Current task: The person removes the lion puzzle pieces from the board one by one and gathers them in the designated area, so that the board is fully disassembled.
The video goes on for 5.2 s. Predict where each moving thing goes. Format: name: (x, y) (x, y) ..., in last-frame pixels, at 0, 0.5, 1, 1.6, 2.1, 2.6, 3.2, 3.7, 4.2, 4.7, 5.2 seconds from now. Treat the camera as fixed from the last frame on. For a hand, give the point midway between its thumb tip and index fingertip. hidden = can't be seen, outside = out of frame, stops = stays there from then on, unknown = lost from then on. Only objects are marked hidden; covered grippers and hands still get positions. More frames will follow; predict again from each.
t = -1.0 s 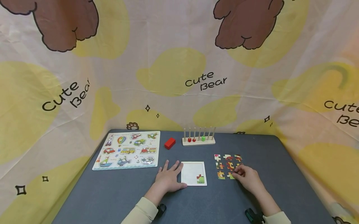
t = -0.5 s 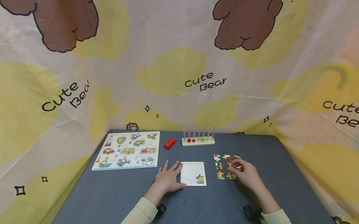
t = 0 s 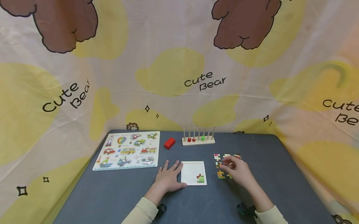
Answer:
green and red jigsaw piece: (200, 179) (200, 179) (200, 179) (200, 179) (200, 179) (200, 179) (209, 175) (224, 172) (237, 172) (244, 175) (244, 176)
right hand: (220, 165) (206, 169) (200, 174) (197, 180) (198, 179) (198, 177) (208, 171) (221, 167) (235, 168) (242, 172) (243, 174)

